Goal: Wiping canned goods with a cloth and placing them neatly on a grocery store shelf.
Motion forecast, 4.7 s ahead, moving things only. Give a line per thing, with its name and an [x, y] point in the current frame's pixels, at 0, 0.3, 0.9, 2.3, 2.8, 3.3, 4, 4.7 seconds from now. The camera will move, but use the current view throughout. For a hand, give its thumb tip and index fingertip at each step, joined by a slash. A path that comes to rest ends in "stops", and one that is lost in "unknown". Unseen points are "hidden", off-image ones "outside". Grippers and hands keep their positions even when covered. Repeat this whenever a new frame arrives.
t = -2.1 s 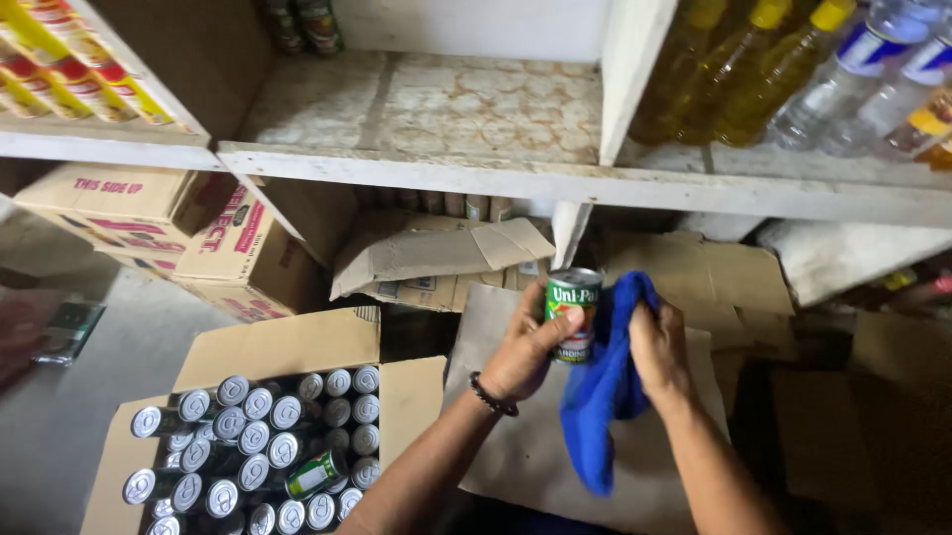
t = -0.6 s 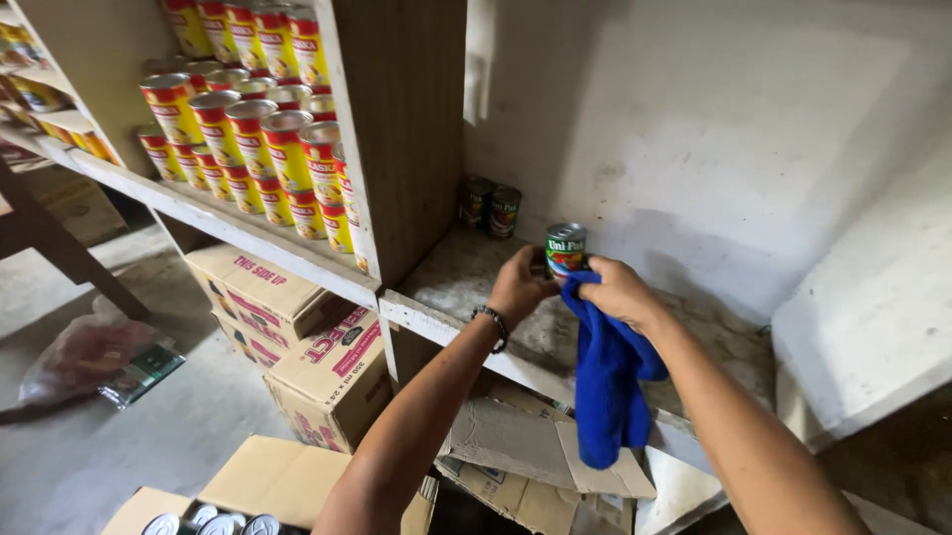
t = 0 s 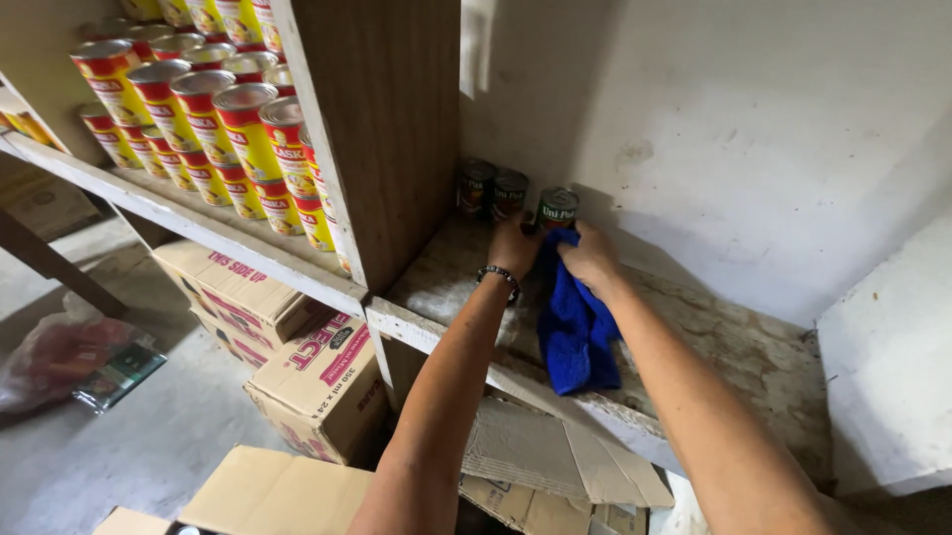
green Uni-Pak sardine can: [558, 213] [556, 207] [552, 202] [540, 231] stops
blue cloth: [576, 324] [580, 319] [578, 313] [592, 330] outside outside outside outside
right hand: [560, 247]/[567, 230] [556, 239]/[566, 228] [562, 236]/[568, 224] [618, 280]/[620, 263] outside outside outside outside

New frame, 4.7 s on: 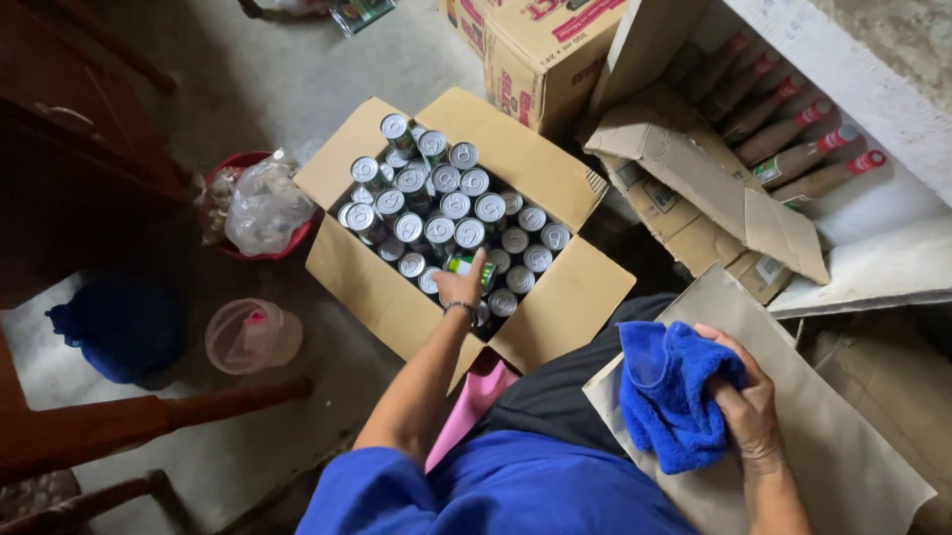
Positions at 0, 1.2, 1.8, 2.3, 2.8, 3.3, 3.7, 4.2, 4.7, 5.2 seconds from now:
blue cloth: [672, 394] [686, 387] [839, 461] [826, 397] [786, 401] [776, 406] [789, 407] [771, 397] [826, 417] [764, 410]
green Uni-Pak sardine can: [470, 269] [824, 266] [930, 409] outside [917, 377] [912, 381] [916, 377] [942, 375] outside [945, 396]
left hand: [483, 255]/[449, 277] [738, 214]/[773, 261] [805, 343]/[813, 366] [833, 342]/[847, 373] [796, 328]/[808, 351] [802, 343]/[796, 356] [800, 331]/[807, 343] [799, 305]/[829, 344] [851, 310]/[852, 348] [801, 311]/[816, 353]
right hand: [703, 379]/[700, 331] [736, 377]/[737, 339] [898, 457]/[935, 426] [792, 382]/[842, 358] [802, 375]/[853, 359] [851, 362]/[814, 360] [865, 368]/[876, 359] [824, 369]/[832, 357] [921, 371]/[903, 351] [812, 388]/[802, 366]

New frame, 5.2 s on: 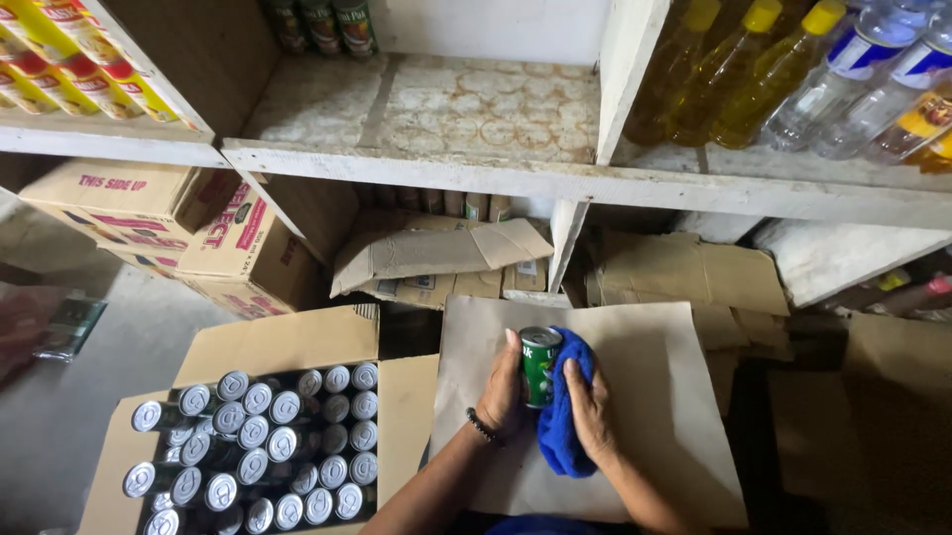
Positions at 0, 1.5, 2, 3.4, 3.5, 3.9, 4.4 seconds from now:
blue cloth: [567, 404] [634, 353] [583, 345] [566, 415] [566, 415] [607, 384] [586, 385]
green Uni-Pak sardine can: [538, 366] [569, 349] [557, 343] [558, 348] [548, 343] stops
left hand: [509, 333]/[550, 345] [589, 397]/[581, 321] [567, 373]/[576, 315] [565, 361]/[557, 316] [557, 357]/[551, 314] [570, 374]/[558, 320] [573, 369]/[562, 317]
right hand: [571, 366]/[564, 352] [658, 296]/[647, 292] [568, 356]/[554, 327] [565, 384]/[560, 357] [570, 394]/[553, 361] [622, 361]/[608, 324] [587, 363]/[574, 328]

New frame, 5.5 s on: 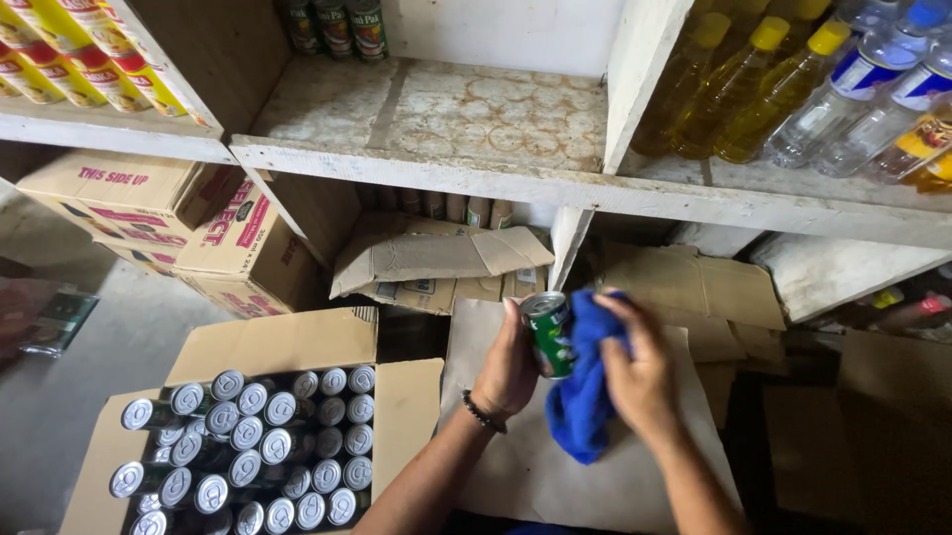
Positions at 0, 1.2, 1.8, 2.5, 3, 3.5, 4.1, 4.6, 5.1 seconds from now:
blue cloth: [585, 379] [564, 385] [582, 397] [558, 390] [587, 393] [586, 404] [588, 419] [580, 423] [569, 398]
green Uni-Pak sardine can: [549, 334] [547, 337] [566, 343] [555, 325] [563, 337] [564, 331] [558, 315] [532, 299] [551, 312]
left hand: [513, 302]/[556, 303] [524, 314]/[553, 308] [565, 332]/[561, 320] [547, 325]/[552, 303] [550, 317]/[569, 306] [574, 335]/[567, 306] [572, 330]/[543, 285] [511, 292]/[525, 274] [547, 314]/[553, 296]
right hand: [600, 342]/[593, 300] [569, 338]/[578, 304] [604, 312]/[601, 306] [557, 367]/[566, 327] [599, 322]/[597, 294] [605, 313]/[591, 303] [600, 374]/[555, 369] [591, 386]/[577, 392] [575, 357]/[593, 322]

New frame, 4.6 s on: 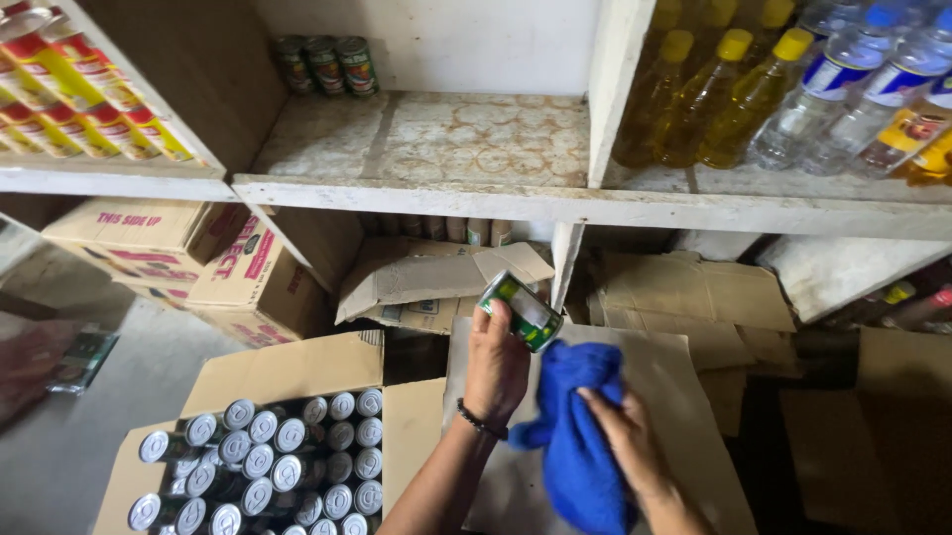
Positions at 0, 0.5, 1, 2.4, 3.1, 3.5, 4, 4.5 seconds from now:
blue cloth: [577, 431] [563, 406] [553, 409] [604, 366] [589, 364] [601, 372] [598, 350] [583, 364]
green Uni-Pak sardine can: [521, 311] [539, 322] [542, 321] [569, 352] [558, 351] [579, 355] [570, 354] [563, 352]
left hand: [499, 304]/[513, 286] [535, 324]/[541, 306] [541, 332]/[535, 297] [577, 375]/[569, 319] [576, 380]/[555, 322] [571, 371]/[562, 321] [571, 360]/[575, 325] [552, 349]/[567, 320]
right hand: [586, 393]/[574, 400] [567, 365]/[583, 329] [566, 378]/[573, 340] [602, 364]/[600, 315] [588, 343]/[589, 322] [621, 324]/[608, 317] [597, 347]/[608, 316] [588, 366]/[590, 331]

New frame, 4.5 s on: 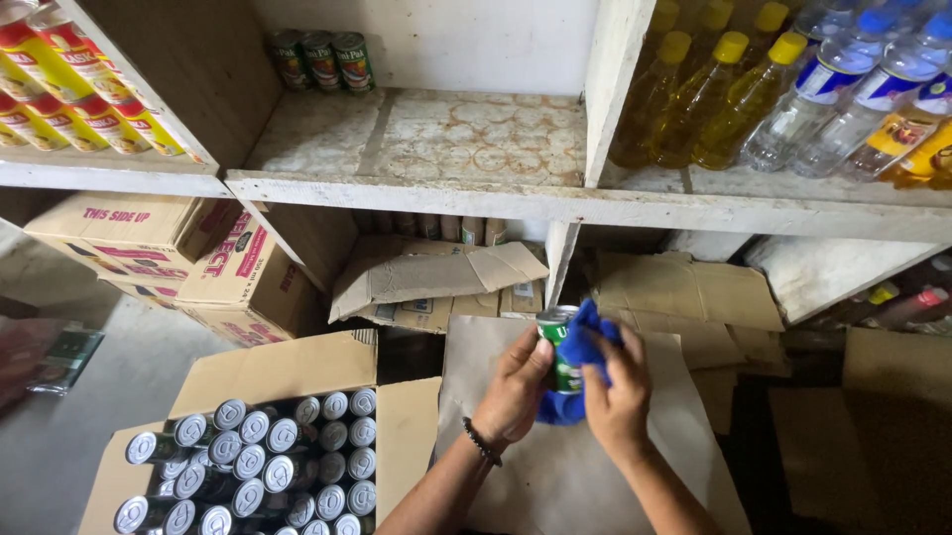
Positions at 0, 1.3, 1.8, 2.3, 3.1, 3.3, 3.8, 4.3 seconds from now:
blue cloth: [580, 361] [557, 364] [561, 363] [575, 365] [582, 373] [581, 376] [551, 376] [570, 382]
green Uni-Pak sardine can: [561, 349] [542, 342] [547, 355] [552, 353] [554, 352] [557, 351] [536, 337] [549, 348]
left hand: [550, 346]/[564, 318] [530, 339]/[540, 317] [537, 347]/[550, 321] [546, 344]/[554, 327] [533, 342]/[553, 328] [532, 336]/[561, 330] [526, 338]/[545, 320] [532, 342]/[550, 322]
right hand: [585, 363]/[587, 329] [550, 373]/[539, 347] [570, 372]/[559, 340] [575, 343]/[580, 312] [584, 347]/[587, 319] [588, 342]/[588, 316] [547, 384]/[547, 350] [578, 343]/[575, 325]

